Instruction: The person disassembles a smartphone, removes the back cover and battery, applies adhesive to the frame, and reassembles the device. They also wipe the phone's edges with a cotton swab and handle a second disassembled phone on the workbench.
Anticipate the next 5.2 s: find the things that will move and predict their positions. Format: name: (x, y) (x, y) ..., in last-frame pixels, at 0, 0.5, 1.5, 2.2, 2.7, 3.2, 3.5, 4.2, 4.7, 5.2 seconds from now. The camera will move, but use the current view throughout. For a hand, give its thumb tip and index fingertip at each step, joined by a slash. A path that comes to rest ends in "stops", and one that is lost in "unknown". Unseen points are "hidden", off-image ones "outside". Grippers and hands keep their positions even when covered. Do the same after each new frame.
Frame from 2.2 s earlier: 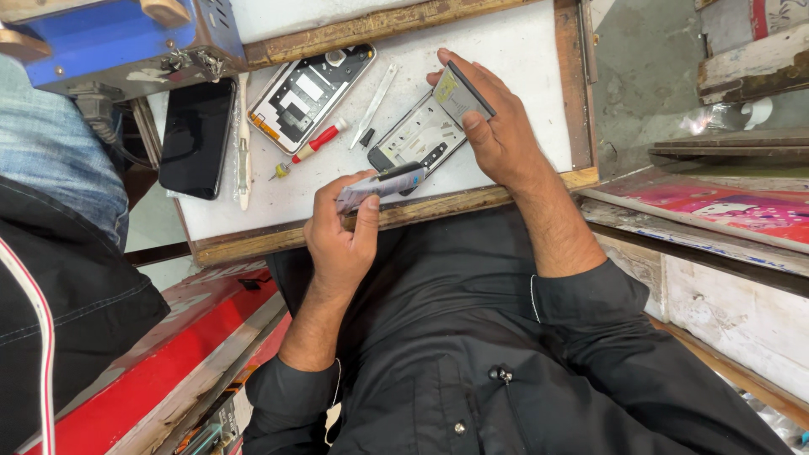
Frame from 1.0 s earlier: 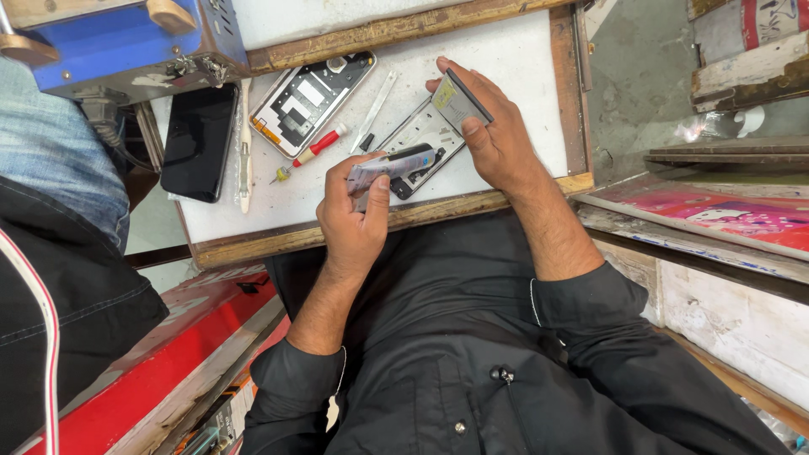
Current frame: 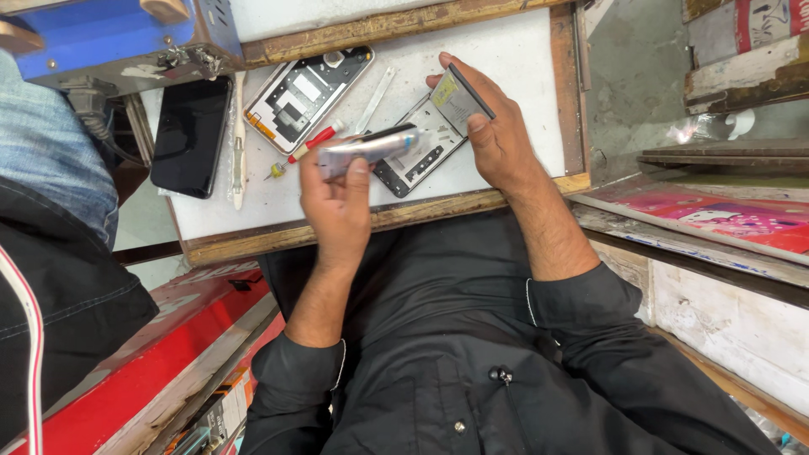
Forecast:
adhesive tube: (367, 150) (390, 144) (378, 157) (360, 173) (373, 166) (402, 148) (343, 157) (312, 176) (461, 133) (476, 133)
left hand: (361, 163)/(343, 142) (382, 161)/(363, 137) (369, 171)/(351, 149) (352, 187)/(333, 165) (365, 181)/(347, 157) (393, 161)/(379, 137) (330, 174)/(294, 142) (292, 199)/(269, 172) (445, 176)/(430, 158) (362, 147)/(364, 130)

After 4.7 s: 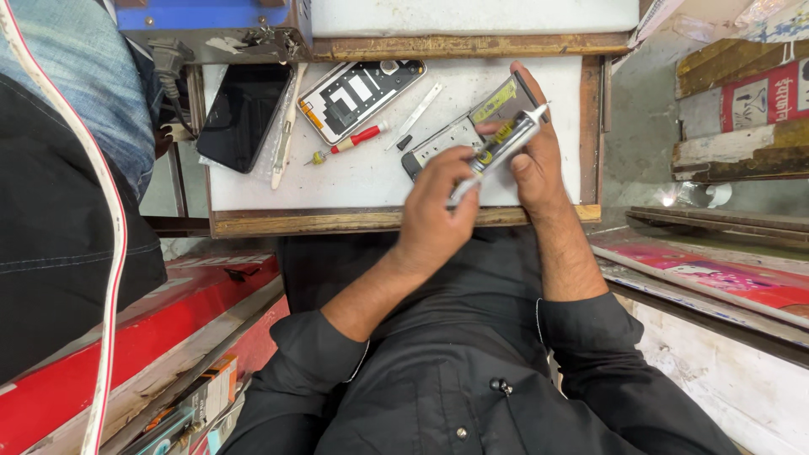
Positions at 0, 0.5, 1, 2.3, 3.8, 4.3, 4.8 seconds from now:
adhesive tube: (498, 150) (513, 153) (509, 153) (493, 152) (432, 101) outside outside
opened smartphone with attached screen: (487, 116) (490, 120) (494, 116) (512, 108) (498, 130) stops
small black tube cap: (404, 142) (404, 142) hidden (497, 131) (417, 97) (378, 64) (348, 38)
left hand: (476, 188)/(467, 169) (403, 151)/(408, 135) (392, 155)/(398, 145) (497, 120)/(492, 102) (446, 117)/(434, 67) (378, 30)/outside (431, 188)/(424, 159)
right hand: (523, 160)/(485, 129) (509, 163)/(489, 150) (501, 164)/(484, 148) (476, 171)/(479, 149) (503, 169)/(501, 104) (524, 141)/(577, 77) (526, 136)/(539, 78)

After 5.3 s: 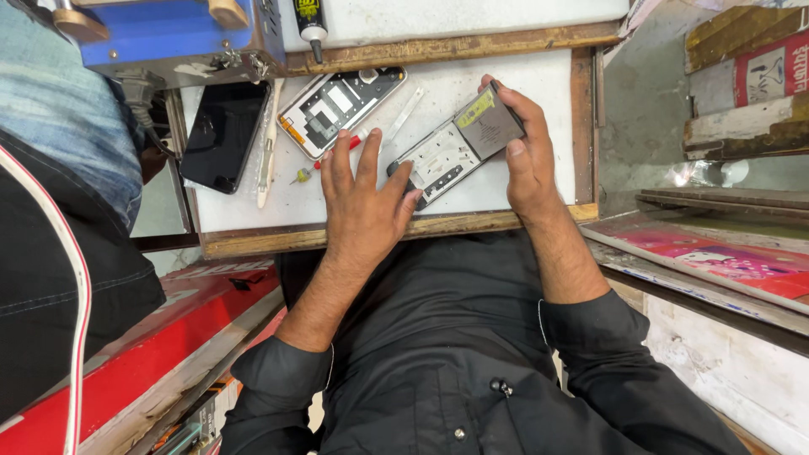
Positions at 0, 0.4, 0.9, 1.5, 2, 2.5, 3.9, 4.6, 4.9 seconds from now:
left hand: (419, 197)/(406, 169) (426, 195)/(413, 159) (432, 195)/(418, 159) (437, 187)/(426, 146) (445, 187)/(433, 150) (444, 175)/(435, 135) (461, 190)/(456, 156) (447, 196)/(441, 162) (448, 199)/(442, 162)

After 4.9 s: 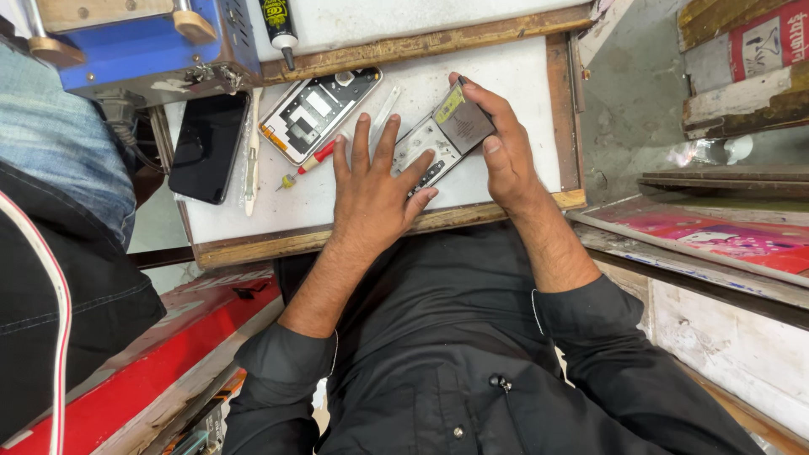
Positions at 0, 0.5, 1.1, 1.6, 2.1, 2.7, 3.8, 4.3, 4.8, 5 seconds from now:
left hand: (434, 195)/(426, 158) (417, 207)/(410, 175) (416, 209)/(404, 168) (414, 235)/(402, 195) (414, 236)/(400, 195) (423, 234)/(413, 193) (433, 223)/(422, 183) (447, 214)/(434, 172) (462, 206)/(449, 161) (462, 204)/(447, 163)

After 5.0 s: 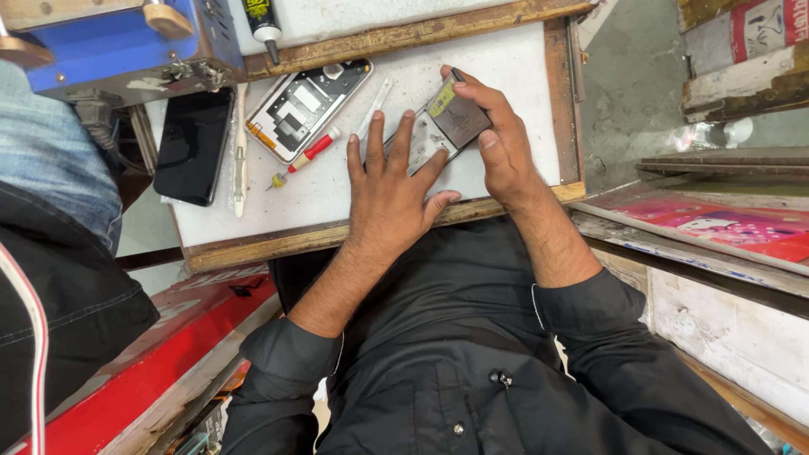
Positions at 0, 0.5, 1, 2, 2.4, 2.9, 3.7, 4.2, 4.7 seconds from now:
left hand: (459, 198)/(442, 155) (458, 196)/(442, 149) (372, 198)/(367, 166) (322, 256)/(309, 238) (358, 247)/(362, 225) (286, 253)/(283, 234) (374, 267)/(362, 244) (353, 240)/(360, 234) (345, 211)/(344, 210)
right hand: (484, 131)/(456, 88) (483, 130)/(457, 86) (483, 132)/(456, 90) (488, 128)/(465, 84) (483, 132)/(462, 87) (484, 132)/(460, 90) (485, 134)/(462, 90) (482, 132)/(459, 88) (456, 143)/(467, 82)

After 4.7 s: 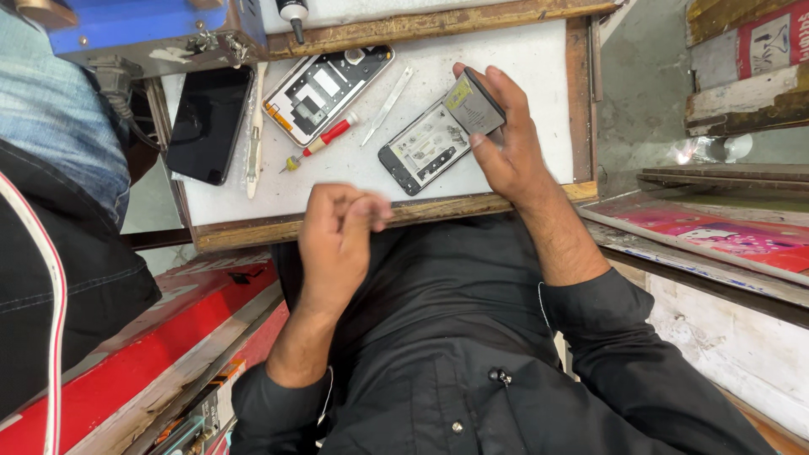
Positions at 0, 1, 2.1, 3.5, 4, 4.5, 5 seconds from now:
opened smartphone with attached screen: (463, 116) (447, 130) (434, 138) (441, 134) stops
left hand: (360, 198)/(358, 197) (435, 186)/(418, 148) (435, 215)/(419, 168) (442, 223)/(421, 169) (440, 221)/(420, 169) (420, 211)/(415, 168) (413, 220)/(411, 177)
right hand: (473, 136)/(490, 75) (509, 103)/(491, 64) (437, 143)/(435, 109) (438, 167)/(429, 114) (433, 181)/(422, 124) (423, 192)/(407, 136) (417, 203)/(411, 136)

